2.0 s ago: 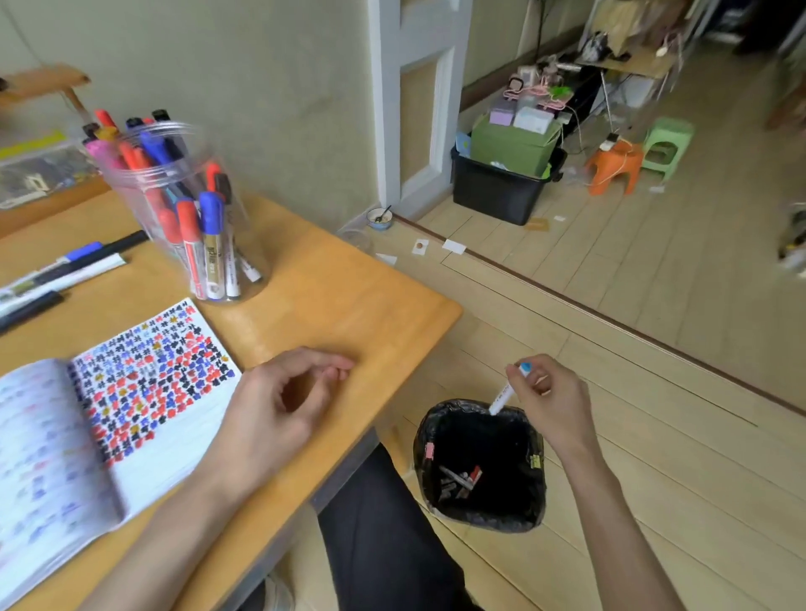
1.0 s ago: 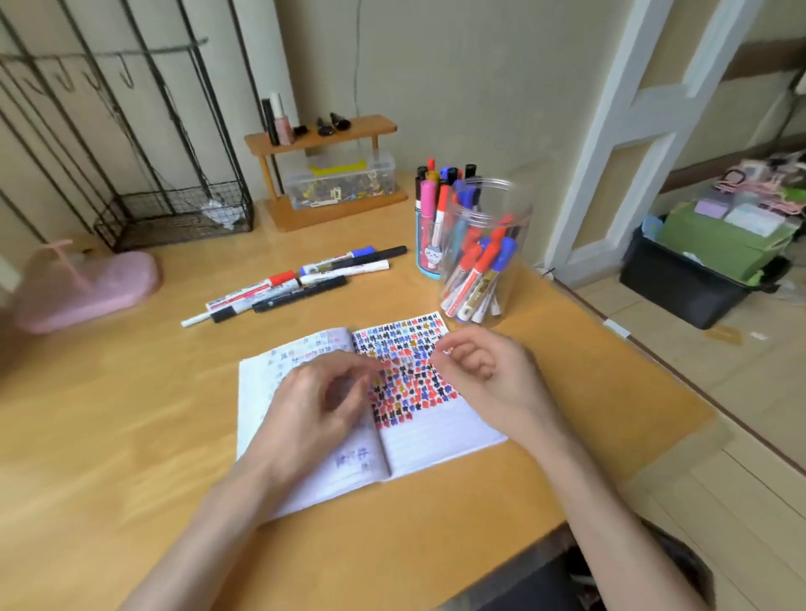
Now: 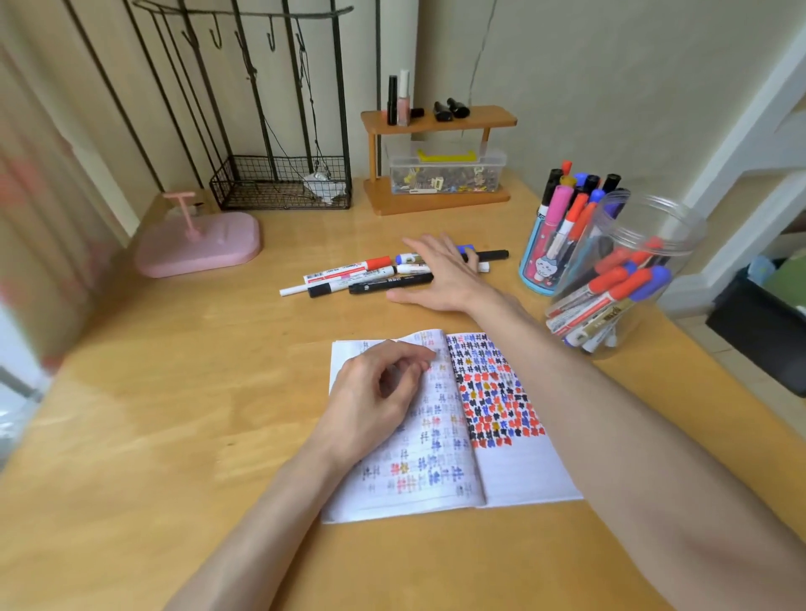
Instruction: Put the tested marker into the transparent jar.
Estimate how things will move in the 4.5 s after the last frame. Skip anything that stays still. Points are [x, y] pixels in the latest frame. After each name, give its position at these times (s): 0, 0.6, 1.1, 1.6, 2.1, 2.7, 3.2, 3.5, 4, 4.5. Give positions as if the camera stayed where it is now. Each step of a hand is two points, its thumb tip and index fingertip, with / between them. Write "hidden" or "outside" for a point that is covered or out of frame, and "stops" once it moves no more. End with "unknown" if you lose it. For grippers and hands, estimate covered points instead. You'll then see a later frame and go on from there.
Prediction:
white marker with black cap: [351, 281] [351, 281] [351, 281] [351, 281] [336, 293] [352, 296] [430, 291] [431, 308] [441, 316] [453, 317]
plain black marker: [481, 257] [506, 276] [529, 323] stops
black marker with white lettering: [392, 283] [406, 315] [412, 326] stops
marker with blue cap: [422, 257] [431, 297] [456, 297] stops
marker with red cap: [348, 270] [348, 270] [348, 270] [348, 270] [343, 282] [357, 285] [449, 282] [455, 286] [466, 294] [478, 304]
white marker with white cap: [422, 268] [433, 304] [451, 310] stops
thin white pen: [306, 287] [306, 287] [306, 287] [306, 287] [307, 288] [328, 287] [409, 283] [419, 300] [414, 307] [413, 307]
right hand: [386, 294]/[404, 239] [400, 317]/[413, 287] [503, 296]/[456, 273] [371, 291]/[370, 254] [341, 296]/[343, 275] [358, 298]/[360, 279] [434, 293]/[432, 282] [432, 311]/[437, 298] [442, 300]/[433, 295] [441, 327]/[443, 313]

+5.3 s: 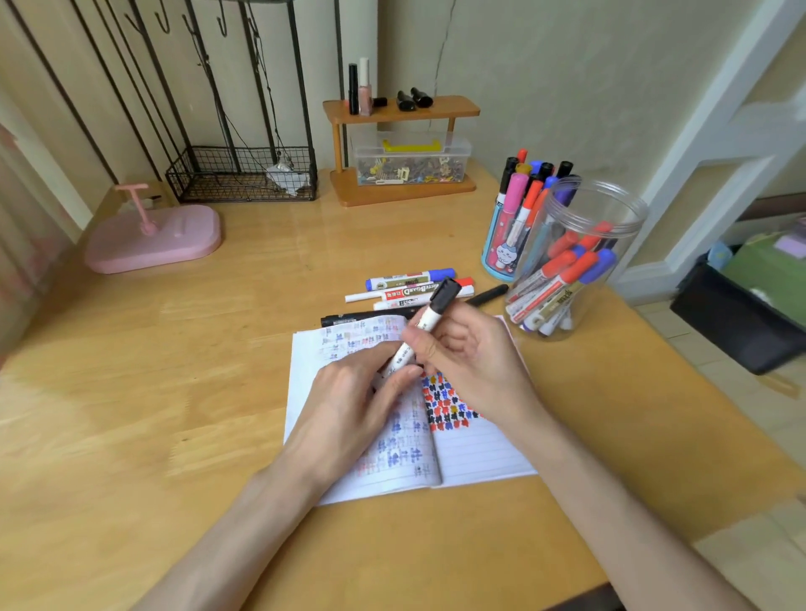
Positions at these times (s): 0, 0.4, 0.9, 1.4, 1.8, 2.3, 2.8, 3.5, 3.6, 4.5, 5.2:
white marker with black cap: [422, 328] [415, 353] [458, 340] [500, 327] [540, 355] [533, 381] [528, 383] [549, 373] [550, 375] [500, 391] [515, 384]
left hand: [414, 364]/[410, 371] [399, 354]/[396, 294] [423, 377]/[418, 362] [422, 373]/[415, 412] [432, 387]/[428, 387] [426, 392]/[423, 395] [427, 393]/[426, 396] [426, 396]/[426, 375] [426, 396]/[425, 381] [440, 399]/[443, 381] [453, 408]/[452, 380]
right hand: [408, 338]/[413, 334] [430, 357]/[417, 363] [443, 346]/[432, 350] [484, 325]/[468, 343] [509, 356]/[505, 370] [494, 387]/[497, 396] [490, 392]/[494, 398] [505, 378]/[510, 378] [507, 377]/[514, 373] [482, 395]/[477, 390] [550, 366]/[535, 375]

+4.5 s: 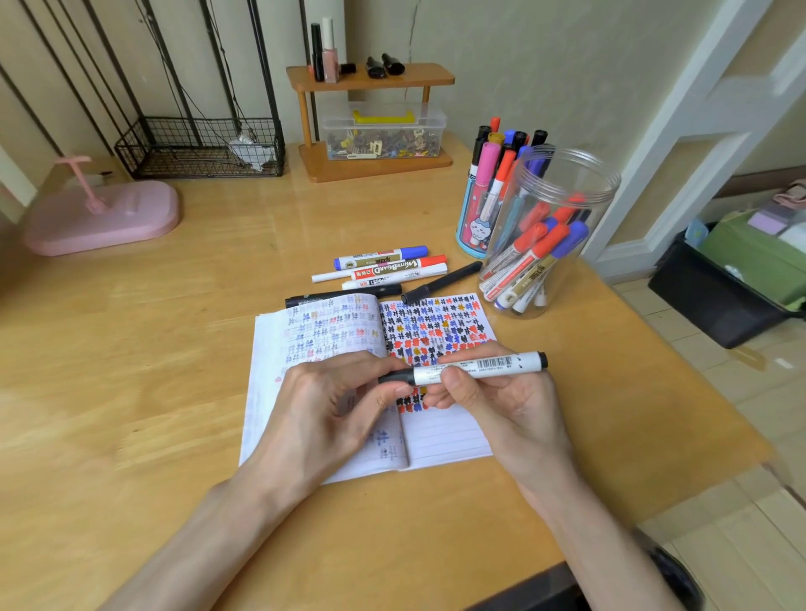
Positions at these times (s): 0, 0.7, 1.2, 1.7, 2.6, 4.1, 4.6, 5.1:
white marker with black cap: [466, 370] [480, 362] [766, 423] outside hidden hidden hidden hidden
plain black marker: [442, 281] [442, 281] [442, 281] [442, 281] [442, 281] [433, 346] [456, 328] [449, 337]
left hand: [404, 380]/[409, 362] [418, 389]/[417, 360] [535, 433]/[554, 420] [612, 446]/[625, 441] [472, 383]/[495, 383] [394, 344]/[399, 334] [404, 358]/[401, 344] [414, 365]/[415, 366]
right hand: [448, 375]/[443, 369] [517, 342]/[503, 353] outside/[787, 423] outside [574, 353]/[578, 351] [405, 361]/[413, 328] [476, 334]/[473, 318] [428, 334]/[429, 372]

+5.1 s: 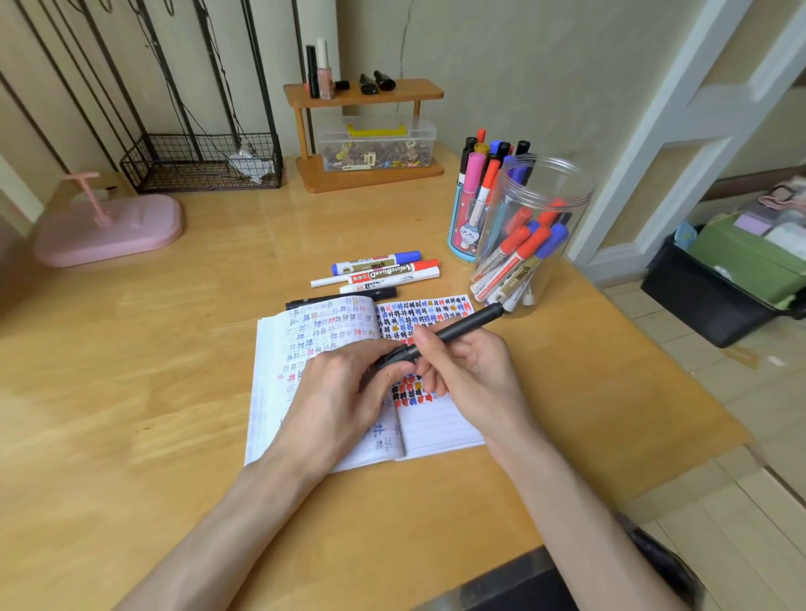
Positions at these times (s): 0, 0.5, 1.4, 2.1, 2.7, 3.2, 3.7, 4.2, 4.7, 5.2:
plain black marker: [441, 335] [507, 335] [485, 361] [501, 349] [466, 358] [464, 371] [469, 360] [670, 379] outside hidden
left hand: [408, 360]/[409, 362] [398, 355]/[400, 353] [404, 361]/[401, 358] [406, 366]/[401, 346] [415, 374]/[407, 358] [416, 381]/[408, 365] [423, 384]/[419, 373] [504, 428]/[510, 428] [630, 444]/[647, 448] [588, 424]/[602, 425]
right hand: [420, 331]/[423, 367] [474, 337]/[470, 346] [450, 369]/[454, 380] [466, 354]/[472, 356] [464, 364]/[457, 359] [455, 378]/[453, 369] [466, 368]/[465, 355] [693, 370]/[676, 387] outside [769, 465]/[769, 465]

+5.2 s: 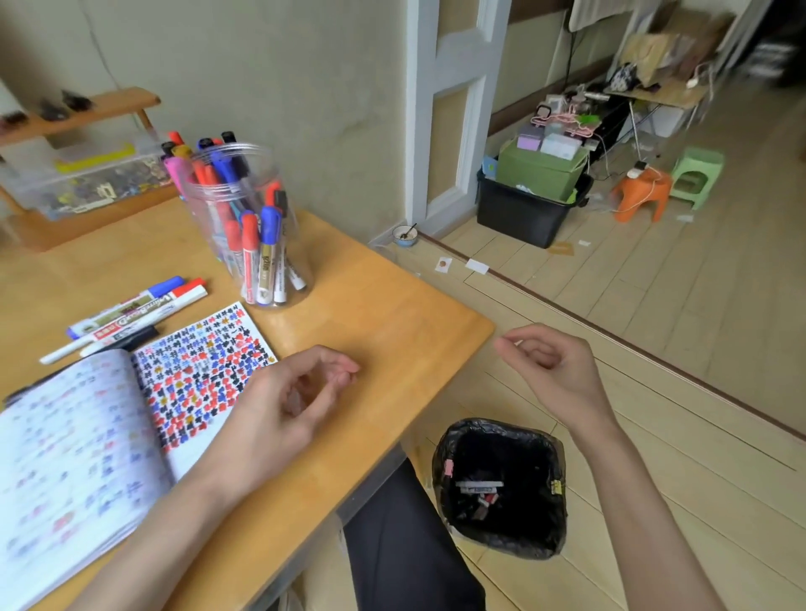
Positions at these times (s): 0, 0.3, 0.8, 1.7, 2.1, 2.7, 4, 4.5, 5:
black marker with white lettering: [88, 359] [88, 359] [88, 359] [141, 316] [187, 336] [280, 263] [262, 354] [263, 352] [269, 346]
left hand: [344, 380]/[356, 375] [225, 390]/[240, 390] [146, 395]/[157, 389] [124, 383]/[85, 350] [139, 387]/[138, 382] [107, 392]/[135, 404] [129, 393]/[139, 387] [124, 393]/[138, 388] [115, 390]/[137, 380]
right hand: [498, 344]/[498, 344] [372, 330]/[374, 322] [129, 335]/[118, 323] [116, 363]/[123, 366] [135, 352]/[152, 372] [229, 271]/[227, 290] [213, 385]/[216, 389] [215, 381]/[212, 387] [222, 370]/[224, 382]

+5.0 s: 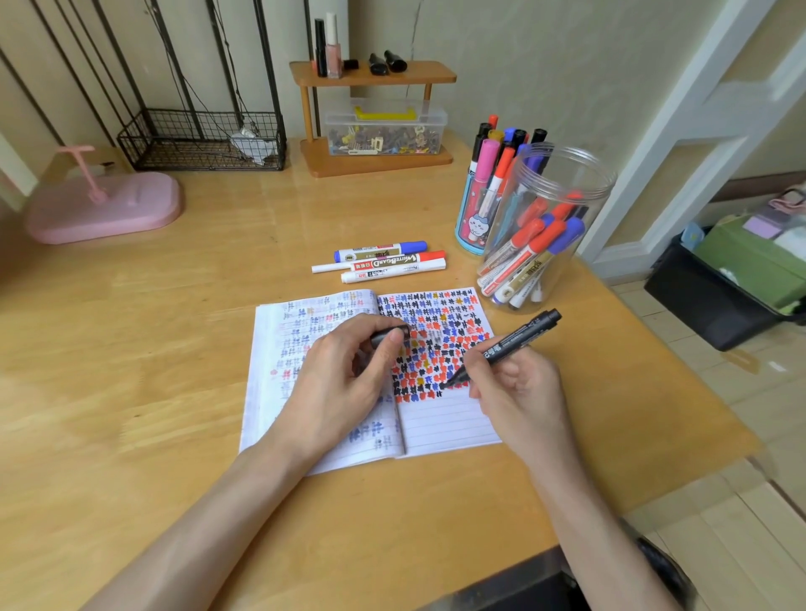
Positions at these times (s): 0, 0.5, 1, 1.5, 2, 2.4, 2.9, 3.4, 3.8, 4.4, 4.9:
black marker with white lettering: [502, 348] [518, 344] [482, 354] [485, 355] [481, 351] [485, 350] [449, 314] [475, 280] [582, 139] [572, 162] hidden
left hand: [394, 333]/[404, 330] [414, 357]/[417, 339] [419, 362]/[421, 338] [422, 366]/[418, 350] [413, 361]/[416, 346] [419, 362]/[421, 343] [408, 337]/[398, 330] [423, 349]/[416, 333] [429, 349]/[418, 334] [418, 360]/[413, 339] [417, 362]/[416, 342]
right hand: [469, 354]/[472, 368] [479, 345]/[480, 347] [464, 353]/[459, 348] [469, 353]/[460, 356] [461, 352]/[453, 352] [464, 351]/[455, 345] [472, 331]/[527, 272] [471, 283]/[481, 267] [597, 127]/[669, 90] [580, 141]/[633, 113] [536, 168]/[548, 191]

